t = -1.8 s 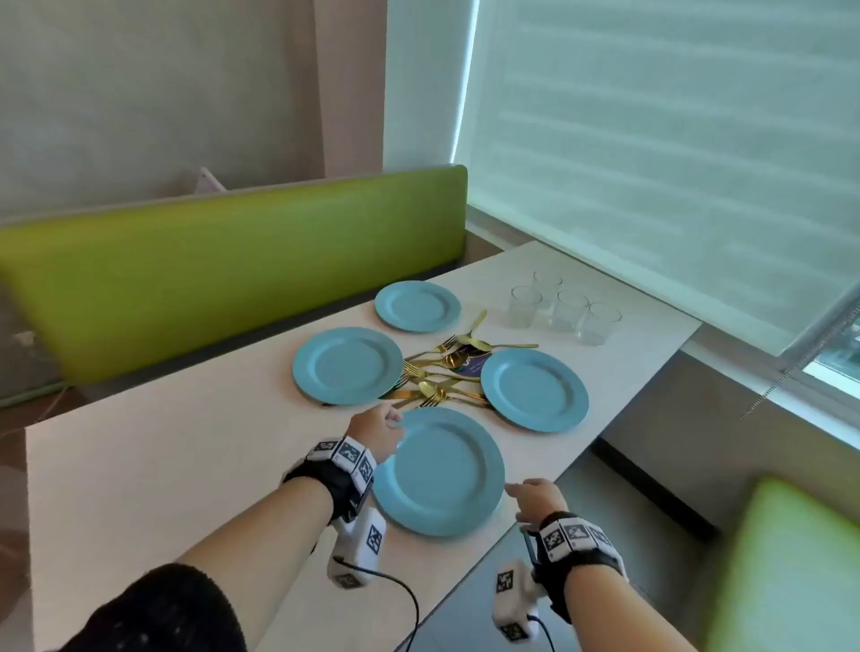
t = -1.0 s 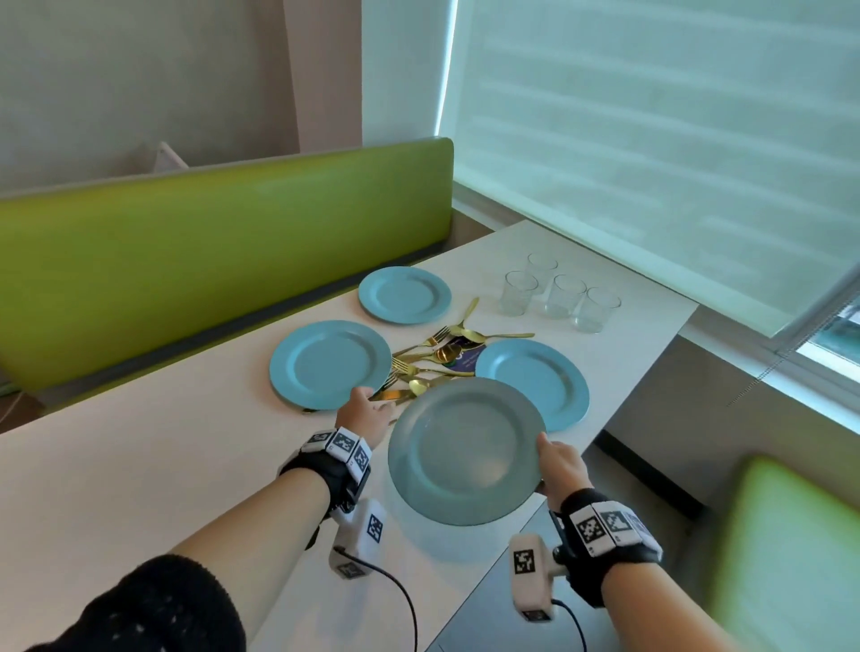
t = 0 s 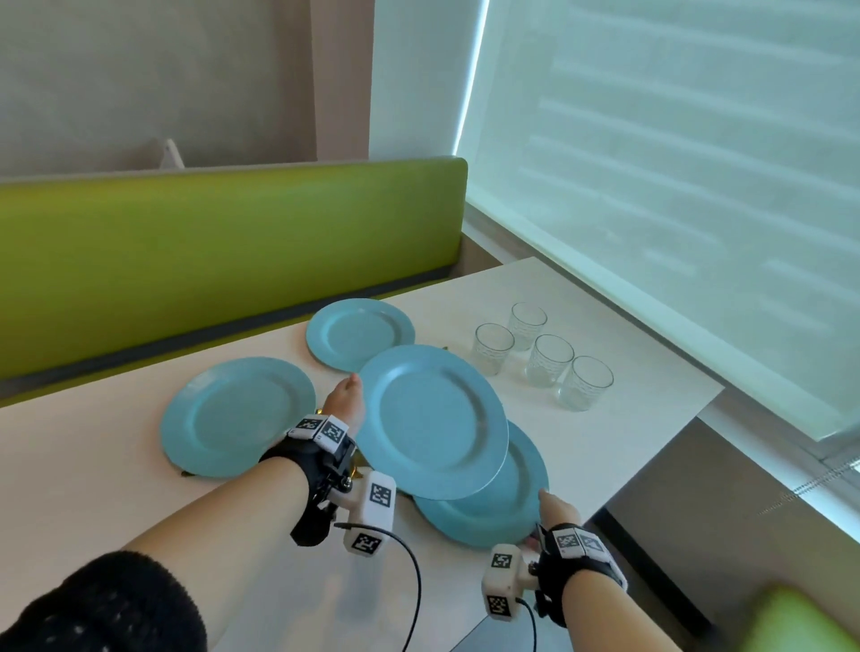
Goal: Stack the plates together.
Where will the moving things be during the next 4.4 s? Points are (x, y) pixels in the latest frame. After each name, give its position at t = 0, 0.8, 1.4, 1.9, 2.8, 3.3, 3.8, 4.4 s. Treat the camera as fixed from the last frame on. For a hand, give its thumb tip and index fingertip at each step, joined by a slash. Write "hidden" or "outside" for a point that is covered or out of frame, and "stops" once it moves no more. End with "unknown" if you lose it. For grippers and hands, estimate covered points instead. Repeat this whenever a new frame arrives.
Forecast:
light blue plate: (431, 421) (502, 413) (448, 401) (378, 424) (296, 388) (313, 379) (309, 352) (295, 354)
light blue plate: (492, 495) (522, 441) (442, 404) (358, 425) hidden hidden hidden hidden
light blue plate: (238, 415) (238, 415) (238, 415) (238, 413) (212, 366) (313, 384) hidden hidden
light blue plate: (359, 333) (359, 333) (359, 333) (359, 333) (359, 333) (359, 333) (359, 333) (376, 324)
left hand: (353, 370)/(360, 377) (423, 359)/(423, 366) (389, 372)/(385, 375) (173, 437)/(178, 438) (148, 368)/(171, 366) (199, 350)/(227, 362) (215, 323)/(231, 339) (198, 331)/(216, 347)
right hand: (534, 492)/(526, 507) (575, 435)/(562, 444) (528, 393)/(507, 405) (455, 404)/(442, 421) (379, 360)/(376, 368) (386, 352)/(376, 363) (408, 329)/(407, 345) (398, 338)/(391, 342)

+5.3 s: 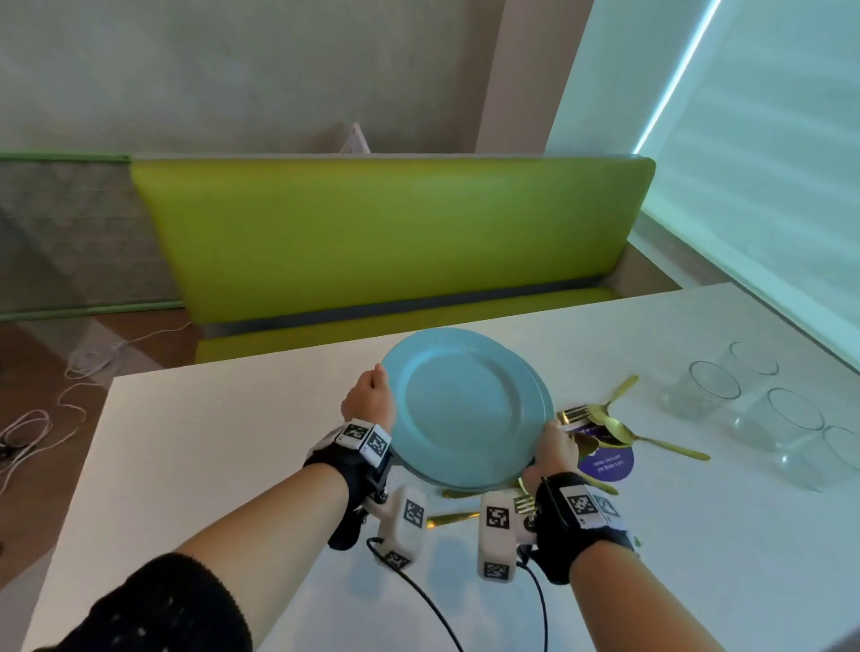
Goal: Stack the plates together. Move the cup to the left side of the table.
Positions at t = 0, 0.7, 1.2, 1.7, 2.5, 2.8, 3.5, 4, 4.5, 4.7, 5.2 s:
light blue plate: (461, 407) (288, 470) (243, 464) (210, 437) (200, 431) stops
clear drinking glass: (703, 391) (703, 391) (703, 391) (703, 391) (703, 391) (703, 391) (703, 391) (693, 395) (686, 386) (702, 393) (693, 390)
left hand: (373, 365)/(382, 381) (191, 457)/(198, 462) (140, 445)/(145, 474) (102, 420)/(105, 465) (218, 381)/(189, 385) (385, 352)/(371, 333) (592, 343)/(592, 348) (610, 344)/(605, 349) (685, 423)/(659, 370) (721, 437)/(693, 386) (732, 427)/(685, 389)
right hand: (516, 423)/(547, 433) (349, 454)/(355, 476) (299, 442)/(312, 471) (268, 410)/(284, 437) (401, 429)/(403, 431) (590, 455)/(591, 460) (692, 414)/(740, 409) (673, 405)/(715, 394) (677, 403)/(685, 383) (705, 411)/(689, 396) (799, 488)/(851, 497)

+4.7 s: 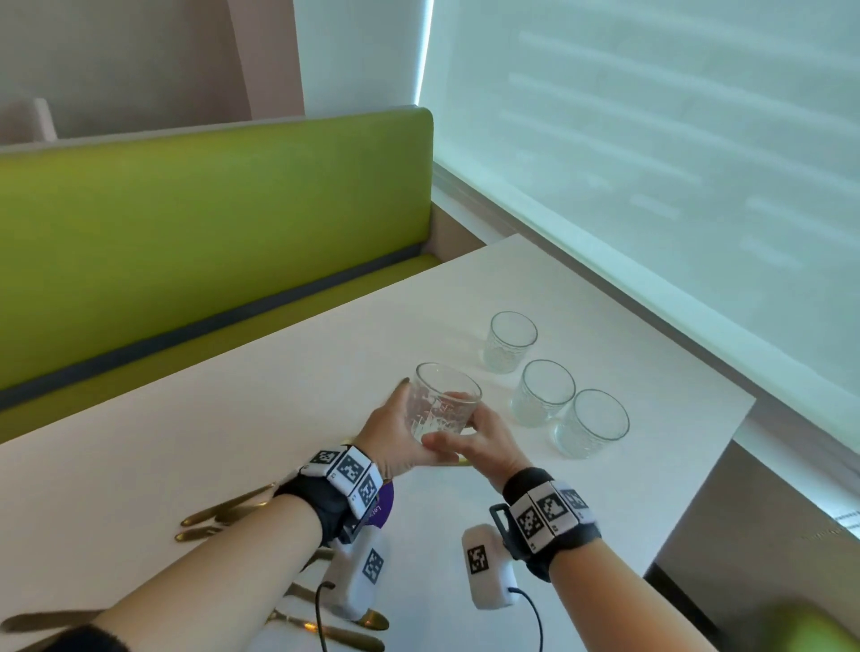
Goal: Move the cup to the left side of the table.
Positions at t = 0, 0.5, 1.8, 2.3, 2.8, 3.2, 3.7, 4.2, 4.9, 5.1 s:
clear drinking glass: (441, 402) (435, 397) outside outside outside outside outside outside stops
clear drinking glass: (590, 423) (590, 423) outside outside outside outside outside outside stops
left hand: (455, 459)/(431, 395) (467, 441)/(431, 396) outside outside outside outside outside unknown
right hand: (423, 441)/(432, 406) (565, 464)/(613, 452) outside outside outside outside outside outside (367, 541)/(387, 515) (487, 464)/(517, 449)

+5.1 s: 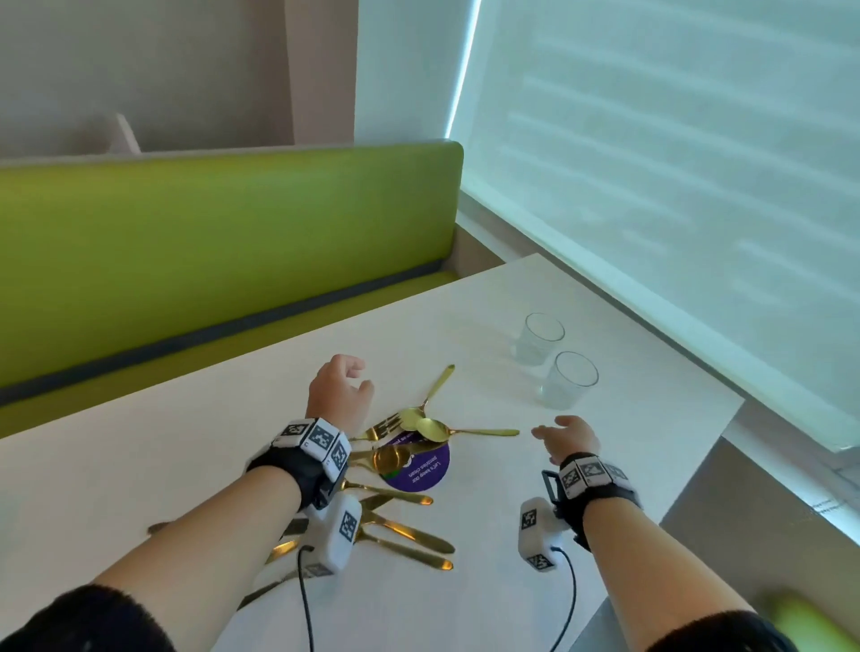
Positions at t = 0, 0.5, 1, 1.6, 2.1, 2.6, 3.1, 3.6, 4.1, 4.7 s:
clear drinking glass: (567, 380) (571, 381) (508, 371) (464, 359) (417, 353) (408, 355) (389, 381) outside outside outside
clear drinking glass: (539, 339) (539, 339) (539, 339) (539, 339) (541, 339) (539, 341) (521, 380) (329, 643) outside outside
left hand: (366, 380)/(359, 364) (428, 356)/(420, 345) (484, 387)/(462, 352) (484, 379)/(457, 349) (441, 365)/(406, 343) (430, 366)/(397, 345) (418, 397)/(380, 365) outside/(181, 612) outside outside
right hand: (530, 429)/(551, 422) (547, 400)/(584, 393) (493, 397)/(508, 372) (475, 398)/(476, 370) (520, 356)/(561, 347) (518, 348)/(549, 346) (496, 402)/(527, 382) outside/(353, 609) outside outside

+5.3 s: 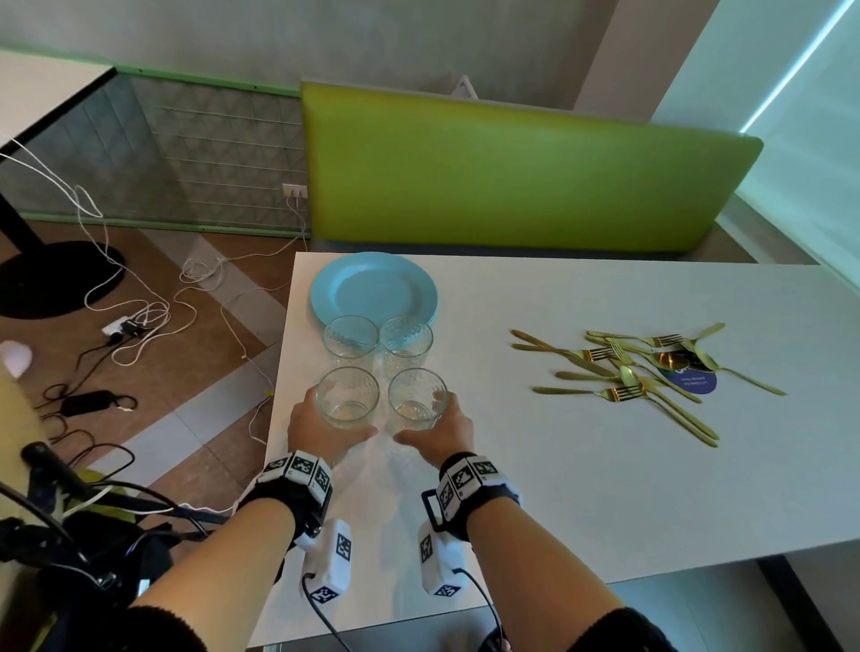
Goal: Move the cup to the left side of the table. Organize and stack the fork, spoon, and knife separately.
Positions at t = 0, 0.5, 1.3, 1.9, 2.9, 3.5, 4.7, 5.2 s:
gold fork: (564, 351) (564, 351) (564, 351) (564, 351) (570, 355) (569, 310) (604, 327) (576, 319)
gold fork: (589, 393) (589, 393) (589, 393) (589, 393) (584, 389) (584, 404) (634, 319) (590, 310)
left hand: (378, 431)/(328, 393) (387, 422)/(336, 400) (418, 363)/(334, 302) (566, 326)/(562, 311) (551, 340)/(548, 344) (561, 316)/(557, 317) (597, 330)/(601, 337) (572, 318)/(576, 331)
right hand: (397, 433)/(435, 396) (392, 426)/(430, 389) (451, 416)/(500, 370) (623, 402)/(641, 391) (588, 382)/(596, 406) (581, 394)/(589, 405) (623, 332)/(630, 352) (656, 367)/(652, 365)

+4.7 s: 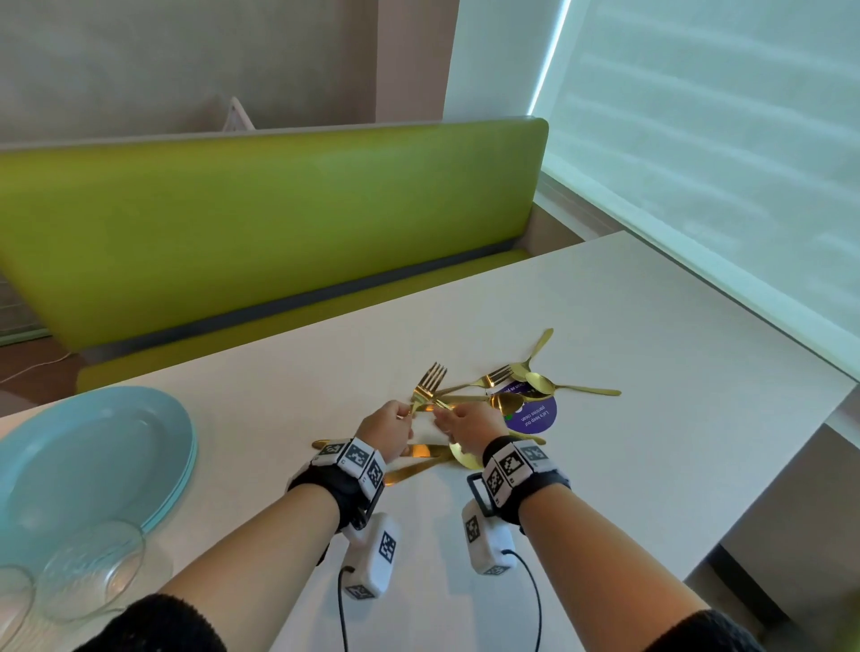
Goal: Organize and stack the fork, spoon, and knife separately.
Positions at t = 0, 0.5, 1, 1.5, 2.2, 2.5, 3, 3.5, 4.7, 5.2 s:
gold fork: (419, 397) (391, 392) (392, 389) (394, 392) (395, 395) (376, 391) (362, 397) (347, 391) (412, 423) (381, 409)
gold fork: (433, 401) (391, 390) hidden hidden hidden hidden hidden hidden hidden hidden
gold fork: (517, 436) (476, 422) (468, 395) (416, 403) (398, 393) (376, 389) hidden hidden hidden hidden
gold fork: (470, 384) (470, 384) (470, 384) (470, 384) (470, 384) (467, 386) (467, 389) (433, 384) (415, 421) (381, 409)
left hand: (406, 412)/(416, 416) (378, 402)/(391, 410) (382, 401)/(397, 408) (398, 400)/(404, 405) (386, 407)/(401, 409) (366, 403)/(381, 404) (353, 406)/(368, 409) (341, 399)/(354, 402) (402, 438)/(414, 437) (374, 429)/(385, 423)
right hand: (435, 406)/(446, 433) (491, 419)/(489, 413) (480, 396)/(478, 404) (414, 404)/(416, 408) (390, 395)/(400, 406) (446, 381)/(458, 390) (462, 385)/(466, 383) (428, 377)/(435, 378) (406, 433)/(444, 444) (496, 433)/(512, 431)

